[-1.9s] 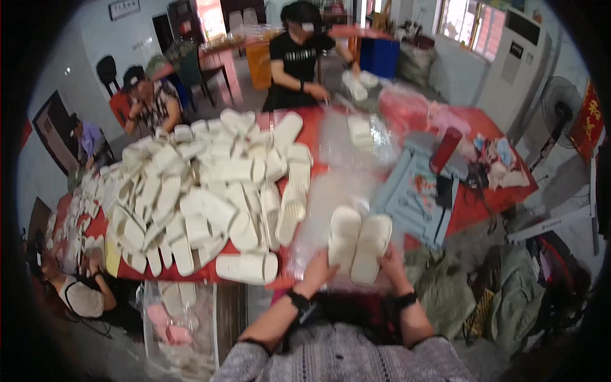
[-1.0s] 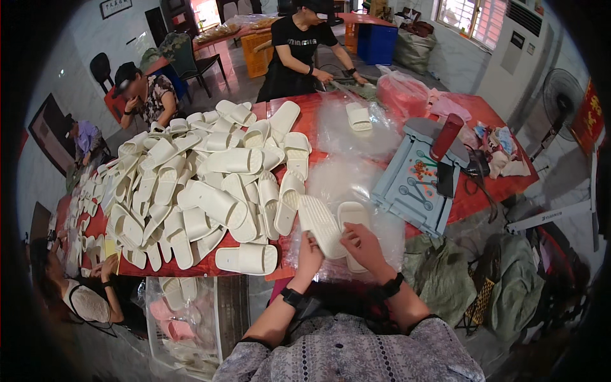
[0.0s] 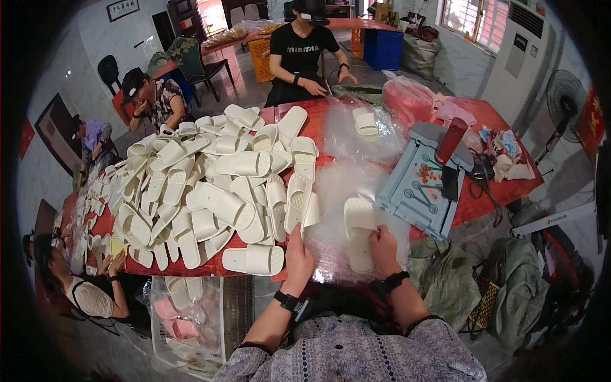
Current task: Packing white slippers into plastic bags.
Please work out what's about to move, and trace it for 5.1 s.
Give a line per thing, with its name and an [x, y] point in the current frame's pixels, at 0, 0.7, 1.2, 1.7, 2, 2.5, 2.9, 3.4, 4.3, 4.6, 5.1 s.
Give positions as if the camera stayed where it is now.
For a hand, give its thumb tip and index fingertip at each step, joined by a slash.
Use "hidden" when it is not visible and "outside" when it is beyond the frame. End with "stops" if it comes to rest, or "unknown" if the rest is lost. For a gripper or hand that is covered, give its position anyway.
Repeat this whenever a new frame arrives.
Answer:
white slipper: [308, 215] [340, 229] [371, 227] [401, 247] [393, 251] [393, 253] [385, 251] [390, 247] [366, 259] [372, 256] [369, 274]
white slipper: [360, 234] [369, 232] [379, 220] [410, 241] [404, 242] [403, 246] [399, 245] [407, 241] [394, 246] [401, 246] [391, 253]
clear plastic bag: [351, 212] [351, 212] [351, 212] [351, 212] [356, 217] [360, 215] [365, 206] [353, 217] [343, 215] [337, 219] [345, 215]
left hand: [304, 246]/[298, 226] [335, 251]/[330, 238] [329, 239]/[321, 225] [336, 230]/[323, 218] [341, 228]/[331, 222] [345, 223]/[340, 223] [303, 241]/[301, 241] [310, 265]/[302, 243] [317, 260]/[303, 236] [334, 275]/[339, 248] [347, 249]/[349, 231]
right hand: [374, 233]/[378, 230] [359, 232]/[366, 230] [384, 222]/[384, 234] [412, 242]/[408, 255] [407, 246]/[403, 257] [404, 248]/[403, 261] [402, 246]/[401, 259] [408, 246]/[405, 255] [384, 250]/[390, 257] [390, 248]/[395, 255] [389, 260]/[395, 264]

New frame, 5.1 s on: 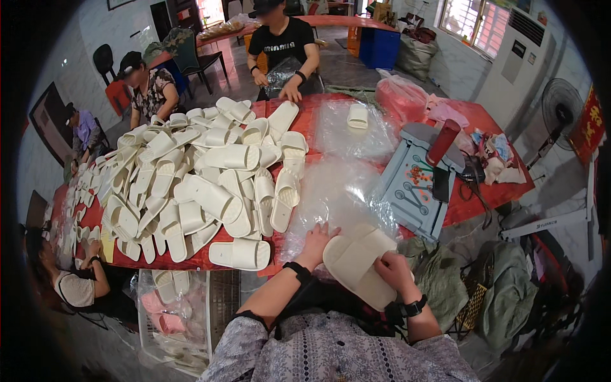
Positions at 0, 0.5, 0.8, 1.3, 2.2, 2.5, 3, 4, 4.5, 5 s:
white slipper: [357, 272] [361, 261] [364, 268] [361, 264] [331, 209] [320, 219] [326, 219] [220, 225] [131, 332] [165, 307]
white slipper: [380, 252] [390, 248] [382, 254] [392, 250] [364, 212] [352, 215] [356, 215] [264, 213] [148, 338] [168, 319]
clear plastic bag: [334, 212] [330, 213] [335, 210] [335, 197] [336, 214] [335, 225] [340, 231] [230, 231] [141, 337] [167, 310]
left hand: [335, 246]/[337, 228] [329, 257]/[333, 239] [332, 246]/[338, 234] [334, 224]/[340, 215] [361, 258]/[373, 242] [323, 262]/[323, 240] [324, 249]/[307, 244] [256, 268]/[250, 254] [154, 342]/[141, 343] [194, 316]/[171, 311]
right hand: [377, 259]/[384, 263] [378, 250]/[385, 257] [384, 259]/[383, 262] [379, 255]/[388, 258] [352, 215]/[354, 218] [344, 267]/[344, 259] [378, 227]/[384, 226] [364, 228]/[361, 232] [363, 234]/[368, 223] [367, 240]/[369, 226]

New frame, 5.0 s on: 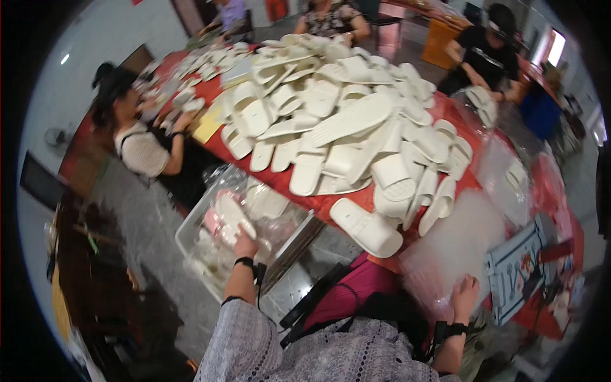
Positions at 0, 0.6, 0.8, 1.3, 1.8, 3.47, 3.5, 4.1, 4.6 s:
white slipper: [229, 230] [222, 226] hidden hidden hidden [252, 248] stops
white slipper: [375, 152] [375, 152] [375, 152] [379, 141] [379, 125] [492, 267] [489, 268] [467, 269] [468, 266]
white slipper: [351, 119] [351, 119] [351, 119] [351, 119] [351, 119] [428, 240] [428, 239] [436, 251] [439, 257]
left hand: [256, 242]/[235, 223] [261, 226]/[239, 208] [311, 208]/[292, 177] [359, 167]/[358, 145] [362, 143]/[357, 131] [428, 255]/[428, 241] [428, 252]/[427, 238] [429, 263]/[429, 242] [433, 267]/[434, 244]
right hand: [460, 286]/[470, 276] [454, 285]/[463, 278] [452, 284]/[461, 279] [416, 272]/[421, 251] [366, 250]/[359, 233] [488, 279]/[487, 269] [485, 279]/[486, 271] [457, 276]/[467, 271] [458, 256]/[460, 256]

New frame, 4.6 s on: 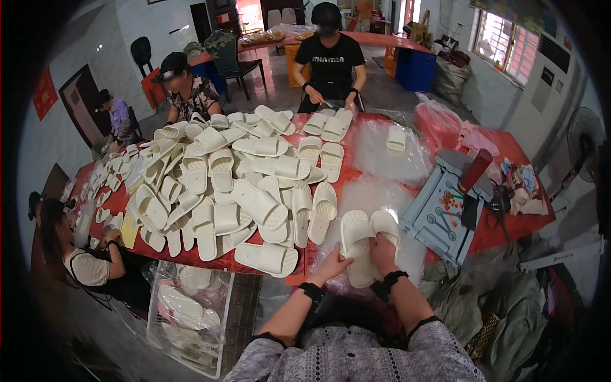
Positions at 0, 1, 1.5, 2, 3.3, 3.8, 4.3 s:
white slipper: [386, 241] [395, 245] [398, 246] [398, 248] [427, 264] [421, 255] [414, 254]
white slipper: [358, 248] [369, 257] [371, 257] [377, 257] [408, 268] [400, 263] [390, 269]
clear plastic bag: [372, 220] [372, 220] [372, 220] [372, 220] [376, 230] [352, 244] [355, 237]
left hand: [353, 260]/[344, 241] outside outside/[475, 362] [344, 258]/[344, 244] [344, 231]/[336, 236] [292, 264]/[294, 264] [320, 252]/[325, 234]
right hand: [373, 238]/[378, 237] [382, 249]/[386, 248] [379, 249]/[384, 249] [391, 246]/[392, 246] [425, 260]/[423, 264] [417, 255]/[416, 251] [409, 263]/[408, 254]

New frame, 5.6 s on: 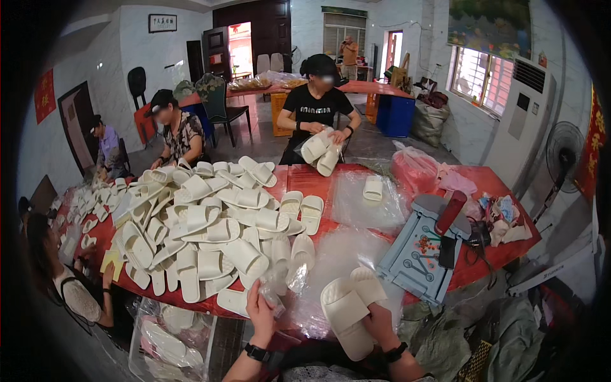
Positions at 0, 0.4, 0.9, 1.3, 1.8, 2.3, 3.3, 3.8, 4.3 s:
white slipper: [372, 298] [369, 294] [377, 308] [382, 309] [379, 303] [353, 312] [377, 296] [367, 294] [353, 286]
white slipper: [346, 317] [344, 317] [354, 325] [359, 325] [358, 327] [345, 345] [357, 323] [341, 305] [328, 307]
clear plastic bag: [320, 277] [338, 273] [344, 281] [344, 279] [349, 270] [348, 271] [344, 275] [348, 284] [342, 289]
left hand: [264, 297]/[264, 283] [302, 310]/[303, 297] [303, 323]/[299, 306] [319, 337]/[331, 310] [339, 303]/[341, 288] [331, 285]/[335, 283] [341, 301]/[348, 289] [355, 317]/[367, 304] [350, 311]/[362, 299]
right hand: [363, 313]/[365, 307] [361, 313]/[365, 309] [364, 316]/[370, 315] [369, 315]/[376, 315] [374, 320]/[377, 316] [357, 333]/[358, 328] [366, 311]/[370, 308] [353, 304]/[354, 301] [343, 303]/[347, 300]

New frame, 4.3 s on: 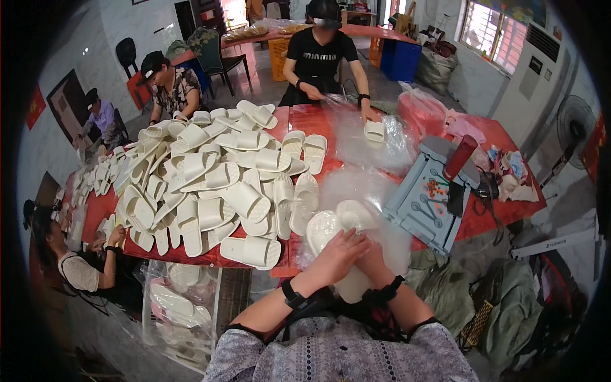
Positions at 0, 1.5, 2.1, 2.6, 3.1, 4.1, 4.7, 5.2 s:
white slipper: [360, 229] [353, 222] [339, 233] [257, 248] [156, 309] [163, 318] [158, 312] [158, 312]
white slipper: [334, 251] [336, 234] [324, 248] [249, 256] [133, 304] [171, 305] [169, 299] [169, 299]
clear plastic bag: [348, 231] [342, 237] [334, 252] [255, 257] [153, 312] [169, 312] [167, 306] [167, 306]
white slipper: [250, 251] [250, 251] [250, 251] [250, 251] [250, 251] [250, 251] [252, 250] [281, 227]
left hand: [357, 256]/[369, 242] [342, 253]/[331, 251] [353, 266]/[354, 254] [294, 283]/[295, 257] [164, 325]/[156, 324] [193, 323]/[182, 325] [260, 259]/[244, 246] [286, 222]/[282, 213]
right hand: [350, 247]/[353, 244] [376, 246]/[382, 233] [376, 258]/[372, 242] [378, 230]/[369, 229] [364, 235]/[360, 235] [355, 250]/[356, 245] [352, 252]/[356, 247] [350, 252]/[354, 247]

